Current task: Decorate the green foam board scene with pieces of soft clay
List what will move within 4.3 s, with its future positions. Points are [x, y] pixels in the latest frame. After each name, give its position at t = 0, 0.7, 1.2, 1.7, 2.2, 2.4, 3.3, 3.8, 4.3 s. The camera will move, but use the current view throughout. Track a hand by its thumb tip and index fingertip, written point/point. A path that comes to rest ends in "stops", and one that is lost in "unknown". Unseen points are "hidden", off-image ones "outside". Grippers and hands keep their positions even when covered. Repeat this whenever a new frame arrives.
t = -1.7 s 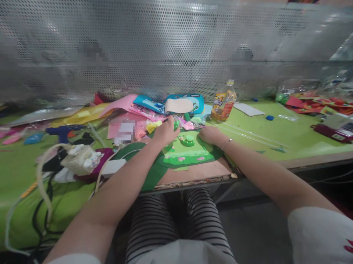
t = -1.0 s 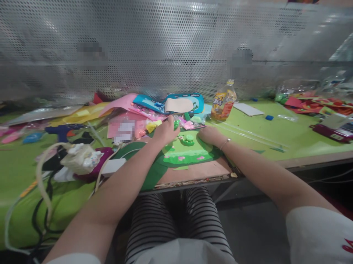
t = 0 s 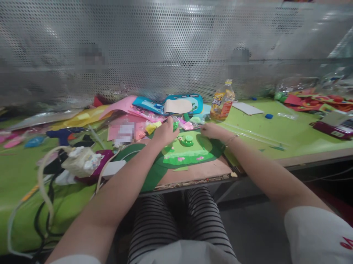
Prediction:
green clay lump in plastic wrap: [175, 125] [176, 127] [177, 127] [177, 127] [177, 126] [180, 128] [186, 131] [187, 131] [187, 134]
left hand: [178, 129]/[172, 123] [179, 129]/[173, 124] [179, 129]/[173, 125] [179, 130]/[174, 124] [180, 129]/[174, 124] [183, 131]/[179, 123] [186, 135]/[184, 129] [187, 134]/[184, 128] [186, 138]/[185, 130]
right hand: [202, 133]/[203, 135] [206, 144]/[205, 146] [206, 145]/[201, 146] [207, 141]/[198, 140] [202, 138]/[199, 139] [196, 125]/[190, 125] [190, 132]/[188, 132] [190, 131]/[189, 131] [191, 137]/[191, 137]

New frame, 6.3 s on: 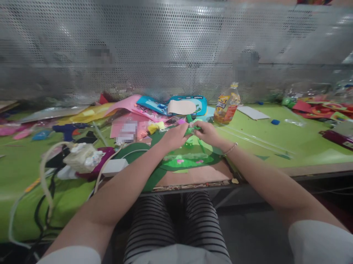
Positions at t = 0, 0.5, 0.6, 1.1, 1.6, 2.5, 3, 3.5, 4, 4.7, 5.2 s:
green clay lump in plastic wrap: [190, 130] [181, 127] [177, 125] hidden hidden [158, 132] stops
left hand: [190, 134]/[187, 129] [182, 131]/[179, 125] [179, 129]/[174, 124] [167, 133]/[163, 128] [172, 130]/[168, 125] [204, 152]/[201, 145] [204, 150]/[199, 143] [203, 149]/[198, 143] [204, 151]/[199, 144] [202, 145]/[203, 139] [175, 120]/[191, 122]
right hand: [195, 132]/[193, 130] [198, 127]/[195, 123] [198, 127]/[197, 122] [200, 125]/[198, 119] [196, 121]/[195, 128] [204, 139]/[205, 142] [203, 139]/[205, 141] [201, 139]/[204, 142] [201, 138]/[203, 142] [199, 133]/[198, 134] [185, 139]/[174, 132]

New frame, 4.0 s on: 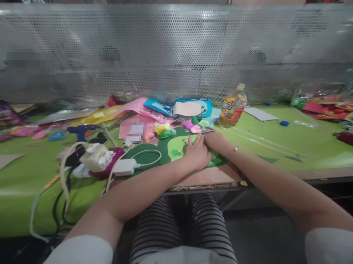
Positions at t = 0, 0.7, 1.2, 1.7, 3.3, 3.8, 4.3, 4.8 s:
left hand: [211, 152]/[206, 145] [209, 146]/[210, 140] [182, 121]/[198, 123] [176, 119]/[196, 121] [184, 119]/[196, 120] [179, 118]/[195, 119] [177, 122]/[192, 119] [178, 121]/[193, 117]
right hand: [208, 140]/[209, 143] [205, 134]/[204, 136] [192, 140]/[181, 133] [188, 155]/[181, 131] [187, 151]/[177, 133] [187, 151]/[179, 132] [186, 152]/[178, 134] [191, 140]/[184, 125]

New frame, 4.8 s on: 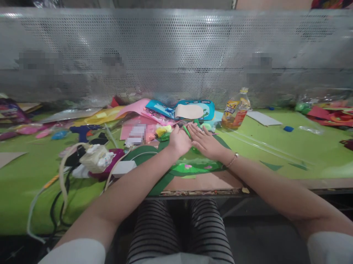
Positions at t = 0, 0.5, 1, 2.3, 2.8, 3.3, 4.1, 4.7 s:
left hand: [180, 124]/[195, 120] [188, 127]/[203, 126] [187, 128]/[199, 124] [181, 124]/[196, 123] [180, 125]/[197, 123] [179, 125]/[194, 123] [177, 119]/[195, 120] [177, 121]/[196, 121]
right hand: [192, 143]/[186, 128] [192, 142]/[187, 124] [191, 151]/[182, 133] [191, 153]/[180, 135] [191, 151]/[182, 134] [196, 141]/[189, 125] [191, 145]/[182, 130] [191, 146]/[182, 129]

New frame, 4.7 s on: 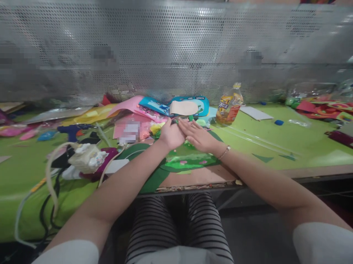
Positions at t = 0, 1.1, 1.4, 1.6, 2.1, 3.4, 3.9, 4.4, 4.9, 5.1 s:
right hand: [185, 142]/[176, 126] [183, 145]/[174, 130] [183, 147]/[173, 132] [183, 145]/[173, 131] [183, 146]/[174, 132] [184, 142]/[174, 130] [183, 143]/[174, 130] [183, 143]/[175, 129] [195, 127]/[187, 117] [188, 140]/[178, 126]

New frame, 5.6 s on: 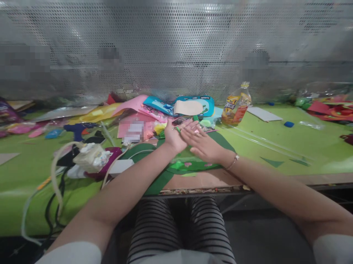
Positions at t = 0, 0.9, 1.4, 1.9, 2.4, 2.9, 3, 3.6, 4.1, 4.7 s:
small green clay piece: [180, 132] [189, 131] [198, 140] [219, 142] [216, 143] [217, 144] [217, 144] [215, 145] stops
left hand: [169, 118]/[191, 117] [171, 119]/[191, 120] [190, 121]/[211, 131] [194, 122]/[209, 133] [199, 125]/[211, 135] [199, 125]/[211, 137] [200, 125]/[212, 138] [206, 134]/[214, 149] [214, 159]/[217, 158] [214, 162]/[215, 160]
right hand: [188, 149]/[179, 132] [195, 140]/[187, 126] [199, 137]/[195, 132] [219, 136]/[217, 134] [216, 138]/[214, 136] [219, 137]/[217, 135] [218, 137]/[216, 136] [218, 139]/[215, 137] [217, 142]/[216, 140] [217, 143]/[216, 141]

